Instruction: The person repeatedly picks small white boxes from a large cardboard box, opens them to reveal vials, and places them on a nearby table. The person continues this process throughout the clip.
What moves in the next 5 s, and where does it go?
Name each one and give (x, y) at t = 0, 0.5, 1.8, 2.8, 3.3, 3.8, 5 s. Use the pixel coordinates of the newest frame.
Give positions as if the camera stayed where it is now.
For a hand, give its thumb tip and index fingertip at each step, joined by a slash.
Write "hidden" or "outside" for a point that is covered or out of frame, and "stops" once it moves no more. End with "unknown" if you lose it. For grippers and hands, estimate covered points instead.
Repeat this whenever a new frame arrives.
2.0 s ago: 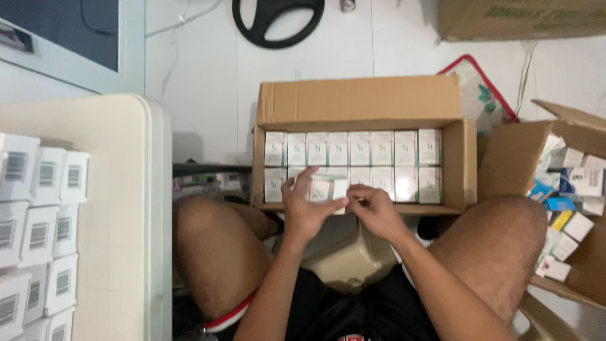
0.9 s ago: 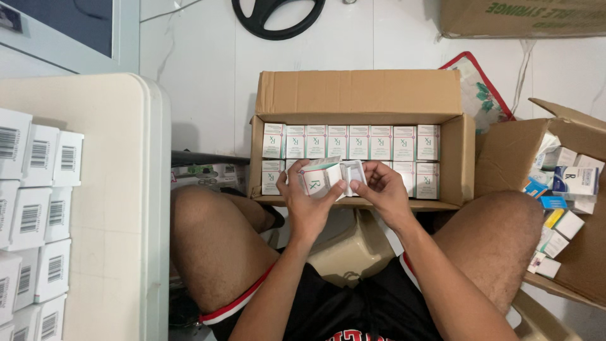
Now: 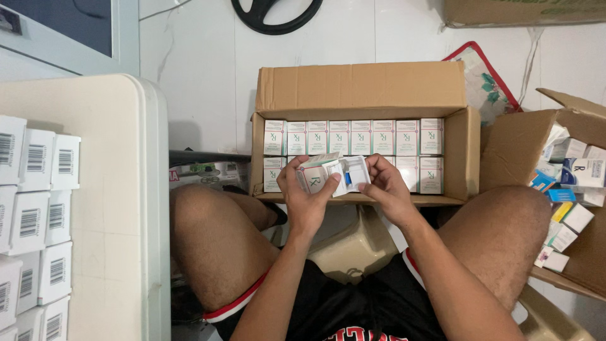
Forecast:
small white Rx medicine box: (319, 175) (319, 174) (320, 186) (307, 190) (301, 191) (153, 272) outside
white plastic tray with blue-capped vial: (354, 173) (354, 172) (323, 188) hidden hidden hidden hidden
left hand: (335, 177)/(302, 158) (337, 178)/(302, 159) (296, 183)/(315, 166) (281, 192)/(293, 161) (284, 193)/(280, 162) outside (74, 236)/(23, 219)
right hand: (359, 187)/(361, 173) (359, 185)/(361, 169) (319, 216)/(320, 166) (282, 218)/(301, 173) (269, 231)/(283, 182) (166, 318)/(153, 292) (139, 249)/(118, 230)

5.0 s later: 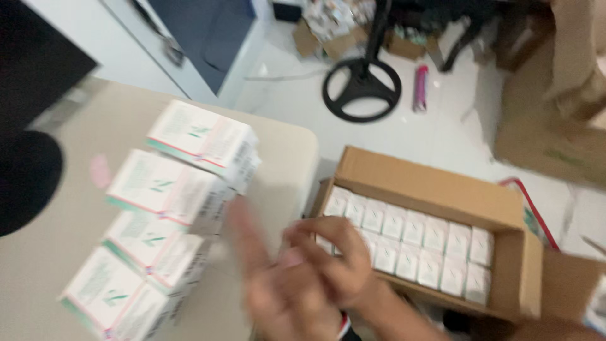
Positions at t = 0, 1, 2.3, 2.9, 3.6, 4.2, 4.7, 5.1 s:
small white Rx medicine box: (328, 236) (328, 236) (399, 252) (403, 265) (405, 266) (405, 257) (411, 256) (416, 261)
left hand: (271, 233)/(242, 207) (325, 205)/(332, 204) (340, 225)/(336, 215) (393, 277)/(383, 234) (394, 267)/(388, 229) (402, 274)/(398, 248) (404, 282)/(417, 251) (410, 284)/(428, 262)
right hand: (299, 261)/(302, 238) (367, 245)/(370, 231) (412, 258)/(419, 248) (428, 280)/(427, 255) (431, 284)/(431, 257) (427, 276)/(430, 257) (440, 269)/(435, 242) (448, 282)/(445, 251)

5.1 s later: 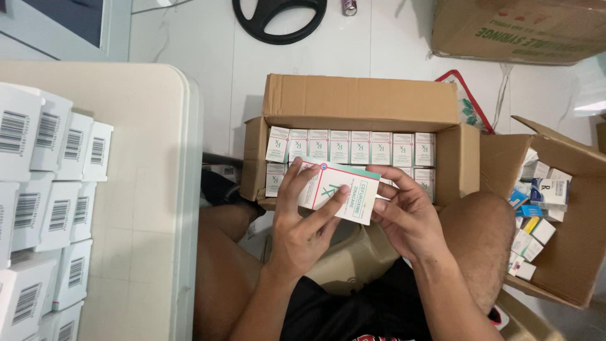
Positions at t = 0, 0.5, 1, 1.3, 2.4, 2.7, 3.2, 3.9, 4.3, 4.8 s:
small white Rx medicine box: (339, 191) (339, 196) (343, 198) (349, 194) (336, 196) (328, 194) (335, 197) (319, 195) (319, 200) (323, 200)
left hand: (340, 215)/(348, 191) (338, 213)/(346, 194) (337, 214)/(352, 202) (350, 221)/(316, 164) (341, 211)/(321, 172) (343, 204)/(309, 167) (344, 207)/(320, 170) (343, 203)/(295, 168) (344, 213)/(297, 171) (343, 212)/(301, 170)
right hand: (376, 203)/(372, 171) (371, 222)/(376, 178) (372, 224)/(377, 182) (381, 217)/(385, 171) (367, 203)/(363, 193) (364, 215)/(351, 200) (351, 226)/(347, 208) (346, 216)/(350, 204) (345, 221)/(339, 200) (348, 225)/(346, 186)

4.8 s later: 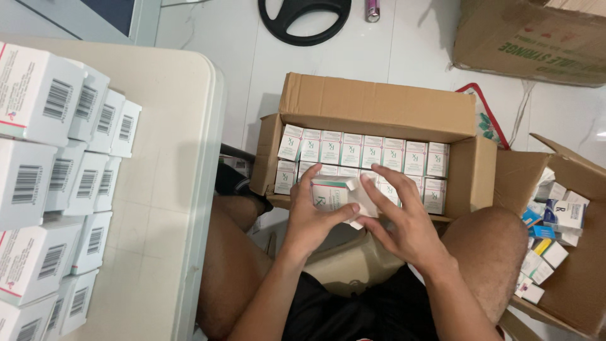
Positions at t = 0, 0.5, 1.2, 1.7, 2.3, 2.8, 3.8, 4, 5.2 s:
small white Rx medicine box: (336, 197) (339, 199) (338, 199) (337, 200) (342, 200) (354, 207) (354, 196) (354, 192) (365, 194)
left hand: (355, 211)/(316, 167) (354, 211)/(316, 165) (356, 208)/(330, 168) (356, 210)/(327, 168) (357, 212)/(334, 170) (373, 227)/(349, 178) (361, 218)/(365, 173) (361, 211)/(359, 167) (376, 211)/(366, 173)
right hand: (359, 223)/(361, 184) (356, 228)/(360, 183) (362, 223)/(362, 196) (360, 218)/(362, 196) (360, 231)/(367, 178) (365, 233)/(376, 188) (366, 205)/(359, 200) (366, 200)/(361, 199) (375, 203)/(397, 192)

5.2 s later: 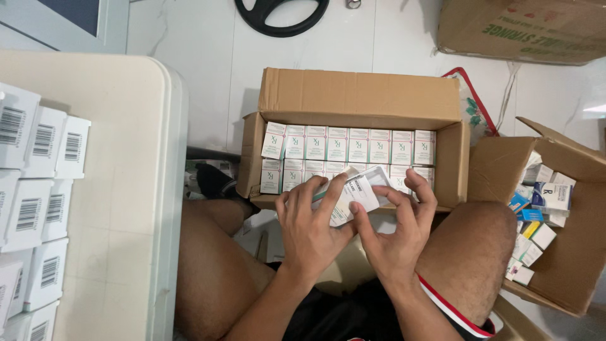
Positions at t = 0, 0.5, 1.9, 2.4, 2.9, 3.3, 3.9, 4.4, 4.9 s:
small white Rx medicine box: (345, 197) (339, 204) (343, 209) (347, 207) (345, 208) (338, 209) (302, 218) outside outside
white plastic tray with blue-capped vial: (376, 181) (371, 193) hidden hidden hidden hidden hidden hidden hidden
left hand: (358, 213)/(344, 175) (356, 219)/(345, 177) (366, 245)/(342, 194) (355, 233)/(337, 191) (360, 223)/(327, 195) (353, 223)/(326, 181) (300, 275)/(231, 228) outside outside
right hand: (356, 205)/(378, 193) (351, 224)/(365, 219) (365, 221)/(381, 190) (362, 215)/(381, 199) (353, 218)/(356, 203) (353, 214)/(355, 209) (298, 206)/(287, 185) outside (144, 263)/(97, 249)

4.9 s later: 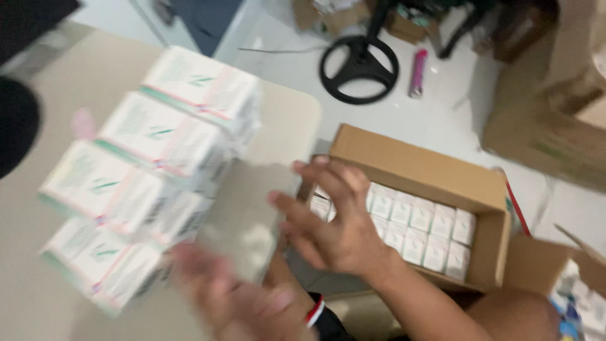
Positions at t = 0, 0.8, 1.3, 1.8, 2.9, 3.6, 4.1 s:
small white Rx medicine box: (330, 183) (330, 183) (325, 182) (378, 198) (414, 227) (414, 231) (417, 235)
left hand: (277, 271)/(230, 243) (345, 205)/(345, 209) (337, 210)/(337, 215) (369, 217)/(353, 207) (427, 262)/(396, 197) (427, 273)/(404, 205) (433, 275)/(398, 206)
right hand: (286, 222)/(277, 196) (367, 240)/(369, 240) (324, 202)/(330, 179) (364, 219)/(402, 193) (433, 256)/(437, 224) (437, 258)/(444, 224) (447, 266)/(449, 222)

